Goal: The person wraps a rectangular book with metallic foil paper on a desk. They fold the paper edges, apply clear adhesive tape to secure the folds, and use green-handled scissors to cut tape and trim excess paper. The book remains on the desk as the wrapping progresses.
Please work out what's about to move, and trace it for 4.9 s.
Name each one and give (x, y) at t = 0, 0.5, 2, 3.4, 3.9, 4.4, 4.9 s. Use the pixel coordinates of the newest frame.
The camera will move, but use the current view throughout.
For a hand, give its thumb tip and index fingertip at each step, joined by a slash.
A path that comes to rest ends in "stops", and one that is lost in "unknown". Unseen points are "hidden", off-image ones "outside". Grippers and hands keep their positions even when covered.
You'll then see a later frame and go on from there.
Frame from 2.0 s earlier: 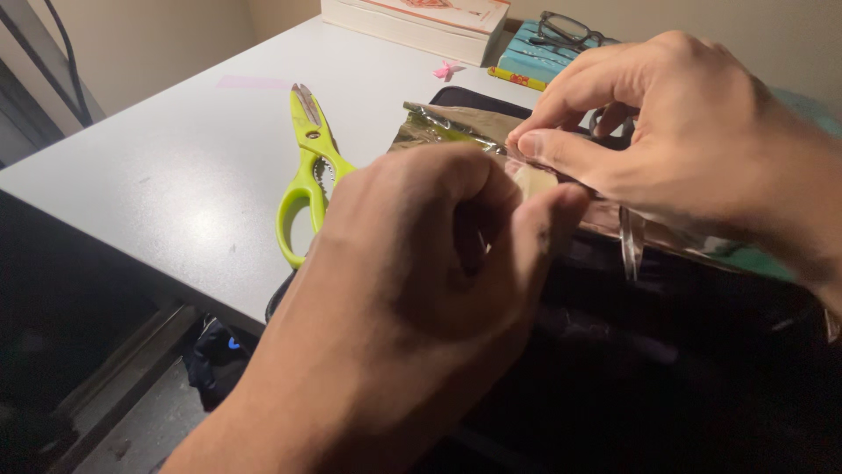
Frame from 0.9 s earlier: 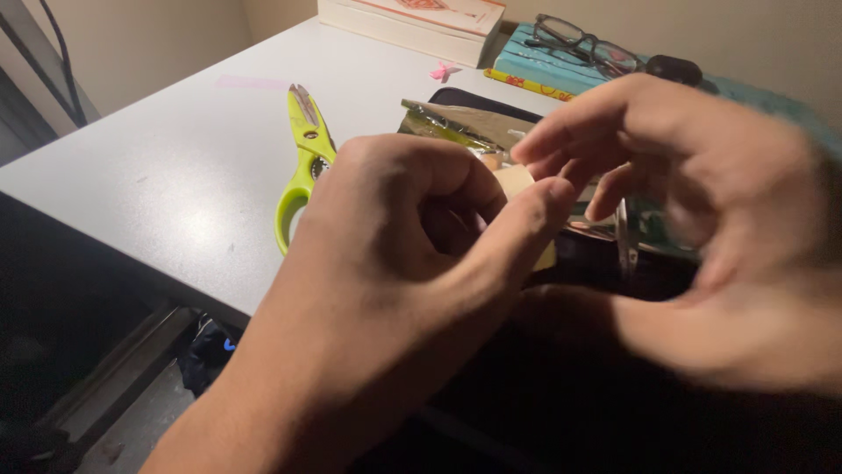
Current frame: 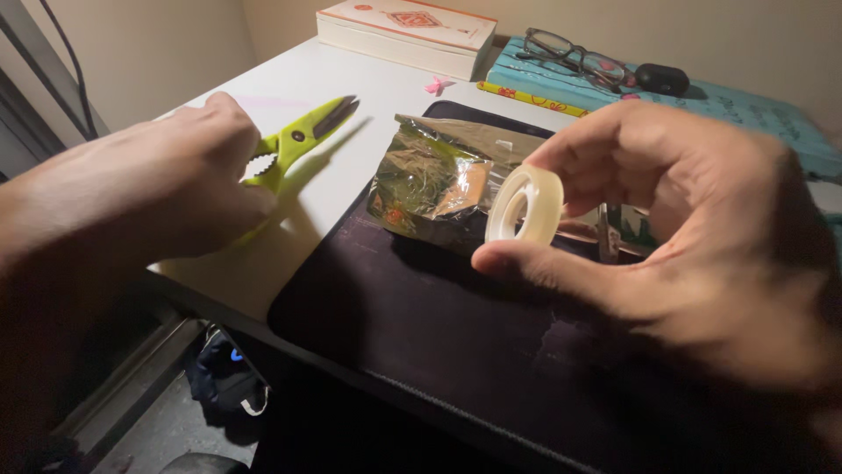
green-handled scissors: (274, 153) (279, 161) (280, 180) (325, 199) stops
roll of clear tape: (524, 215) (534, 205) (520, 230) (534, 285) (626, 166) (635, 149) (614, 191)
left hand: (257, 204)/(226, 169) (254, 225)/(280, 142) (266, 222)/(263, 184) (490, 144)/(492, 158) (683, 174)/(616, 162) (638, 204)/(610, 146) (686, 224)/(614, 180)
right hand: (513, 263)/(527, 176) (542, 248)/(535, 158) (506, 264)/(527, 193) (517, 344)/(540, 248) (589, 218)/(687, 98) (726, 131)/(650, 127) (651, 146)/(621, 150)

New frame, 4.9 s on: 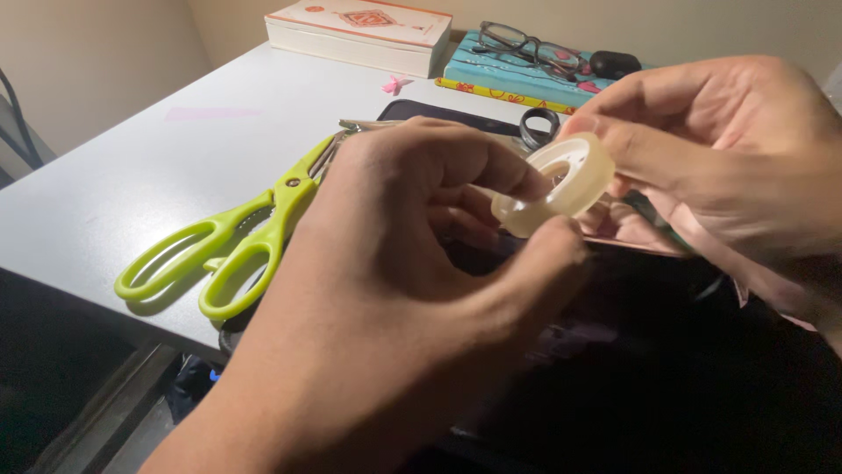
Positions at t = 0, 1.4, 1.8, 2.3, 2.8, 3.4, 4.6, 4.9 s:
green-handled scissors: (261, 213) (261, 213) (261, 213) (261, 213) (261, 213) (261, 213) (251, 222) (215, 173)
roll of clear tape: (555, 186) (548, 195) (539, 203) (540, 197) (542, 197) (548, 197) (551, 204) (575, 186)
left hand: (606, 220)/(545, 178) (577, 199)/(522, 236) (574, 219)/(535, 244) (569, 218)/(536, 251) (558, 231)/(517, 233) (571, 230)/(529, 250) (244, 276)/(205, 235) (201, 230)/(163, 157)
right hand: (593, 137)/(567, 142) (532, 156)/(536, 141) (537, 207)/(531, 157) (532, 188)/(550, 162) (519, 175)/(533, 163) (557, 173)/(545, 163) (532, 267)/(548, 148) (560, 233)/(567, 144)

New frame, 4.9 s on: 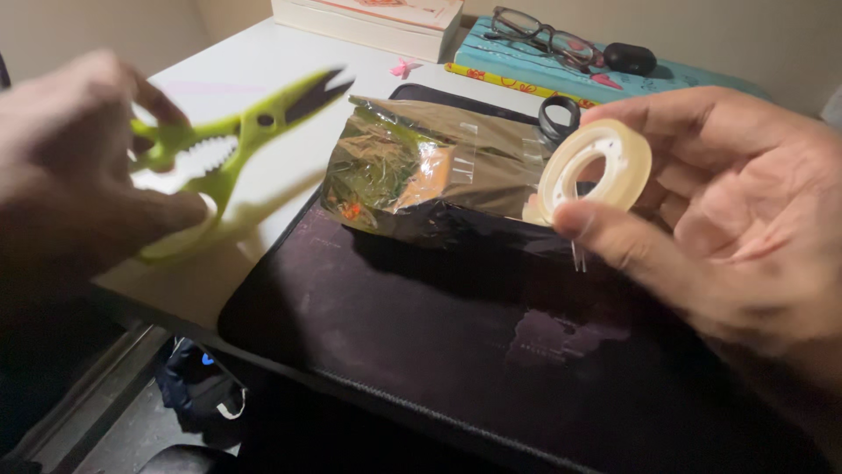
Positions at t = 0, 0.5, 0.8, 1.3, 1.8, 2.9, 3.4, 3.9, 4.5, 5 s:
green-handled scissors: (217, 149) (300, 182) (329, 186) (313, 145) (276, 173) (297, 182) stops
roll of clear tape: (595, 175) (603, 144) (595, 143) (639, 118) (641, 145) (521, 128) (515, 138) (500, 128) (515, 126) (555, 188)
small black-handled scissors: (563, 134) (563, 134) (563, 134) (563, 134) (563, 134) (563, 134) (571, 163) (587, 156) (627, 127) hidden
book wrapped in metallic foil: (533, 182) (533, 182) (533, 182) (533, 182) (533, 182) (533, 182) (533, 182) (533, 182) (533, 182) (599, 192)
left hand: (201, 207)/(163, 131) (231, 217)/(247, 160) (280, 259)/(281, 172) (289, 216)/(302, 147) (302, 200)/(248, 153) (551, 168)/(512, 130) (534, 184)/(502, 143) (521, 167)/(497, 155) (547, 168)/(516, 147) (566, 256)/(546, 184)
right hand: (577, 222)/(588, 131) (613, 152)/(594, 101) (604, 157)/(580, 110) (705, 98)/(635, 98) (726, 113)/(631, 137) (592, 231)/(569, 122) (611, 151)/(556, 115) (611, 158)/(587, 128) (626, 150)/(658, 135) (642, 159)/(633, 161)

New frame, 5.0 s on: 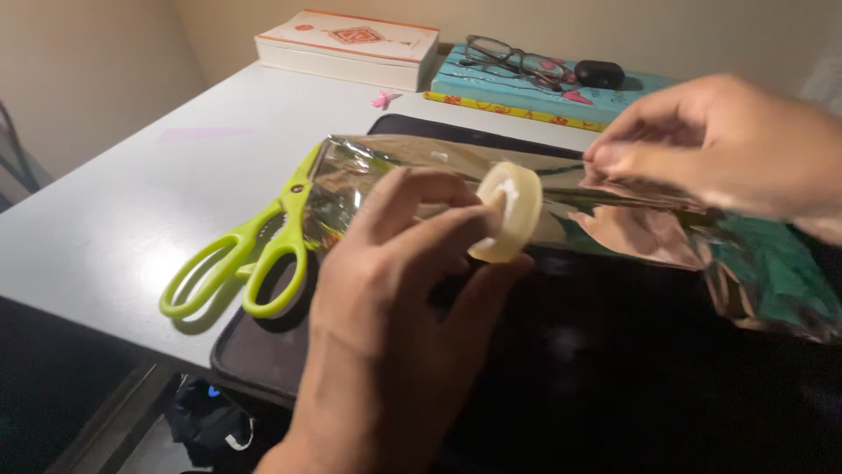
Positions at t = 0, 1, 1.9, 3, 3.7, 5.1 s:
green-handled scissors: (274, 224) (274, 224) (274, 224) (274, 224) (274, 224) (214, 185)
roll of clear tape: (505, 212) (529, 175) (521, 194) (531, 181) (531, 205) (551, 156)
book wrapped in metallic foil: (550, 211) (513, 205) stops
left hand: (522, 273)/(496, 210) (544, 224)/(518, 183) (580, 149)/(502, 226) (551, 181)/(497, 260) (552, 209)/(510, 239) (225, 240)/(184, 190)
right hand: (601, 172)/(595, 173) (573, 131)/(554, 138) (557, 165)/(560, 152) (551, 186)/(560, 169) (556, 183)/(547, 155) (549, 170)/(538, 166)

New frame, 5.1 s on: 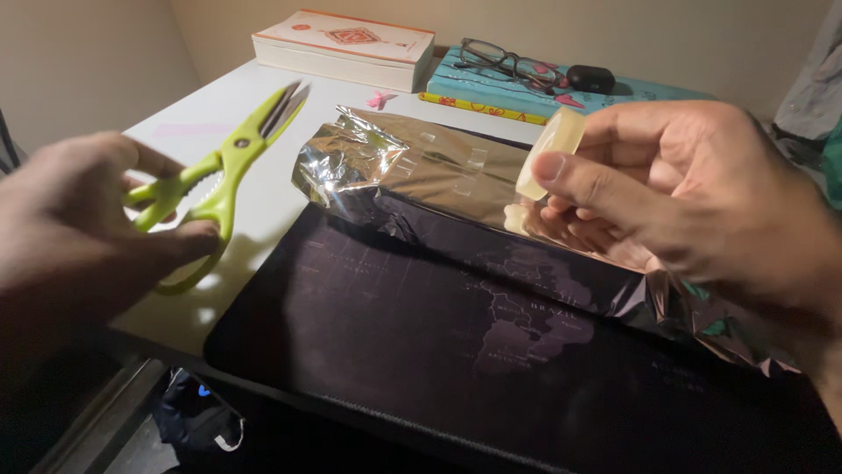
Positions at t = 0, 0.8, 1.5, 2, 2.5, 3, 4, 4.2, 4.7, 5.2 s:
green-handled scissors: (217, 178) (327, 222) (360, 218) (260, 179) (266, 204) (279, 208) stops
roll of clear tape: (550, 154) (553, 137) (556, 129) (577, 176) (605, 180) (561, 200) (624, 234) (625, 209) (627, 225) (632, 225)
left hand: (226, 232)/(186, 183) (290, 296)/(312, 220) (315, 259)/(326, 226) (259, 218)/(214, 171) (266, 242)/(223, 213) (574, 197)/(537, 272) (680, 235)/(605, 267) (687, 189)/(594, 241) (692, 194)/(606, 234) (713, 194)/(615, 243)
right hand: (547, 168)/(537, 164) (575, 113)/(546, 141) (596, 106)/(546, 155) (628, 158)/(578, 197) (575, 231)/(595, 121) (569, 255)/(647, 96) (653, 184)/(643, 191) (642, 176)/(624, 183) (636, 175)/(625, 179) (614, 188)/(634, 180)

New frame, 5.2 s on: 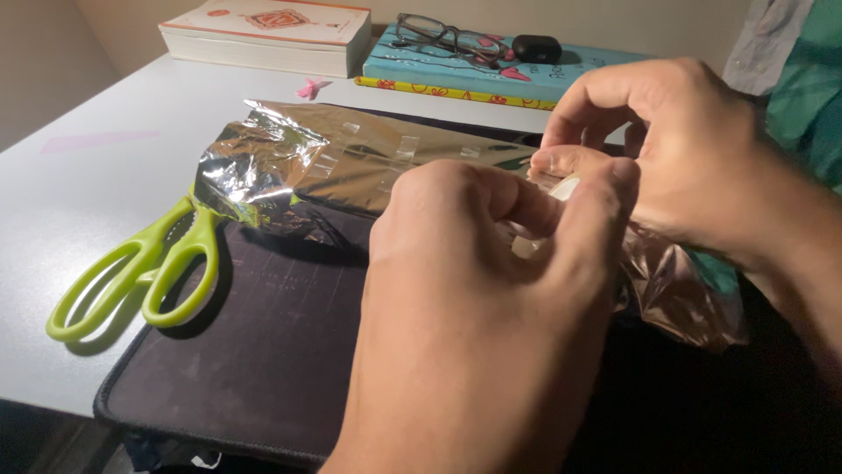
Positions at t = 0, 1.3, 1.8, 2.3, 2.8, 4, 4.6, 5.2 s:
green-handled scissors: (178, 230) (178, 230) (178, 230) (192, 221) (111, 140) (369, 242) (139, 166) (163, 207)
roll of clear tape: (549, 215) (559, 210) (560, 209) (575, 228) (605, 177) (578, 171) (601, 231) (415, 309)
left hand: (620, 177)/(537, 234) (579, 240)/(558, 245) (587, 241)/(551, 221) (196, 267)/(144, 213) (129, 231)/(106, 183) (327, 278)/(353, 211) (160, 228)/(126, 183) (181, 208)/(150, 177)
right hand: (544, 171)/(564, 160) (551, 213)/(557, 172) (606, 280)/(572, 154) (552, 292)/(581, 178) (609, 218)/(594, 178) (597, 205)/(575, 171) (608, 264)/(594, 215) (433, 377)/(449, 243)

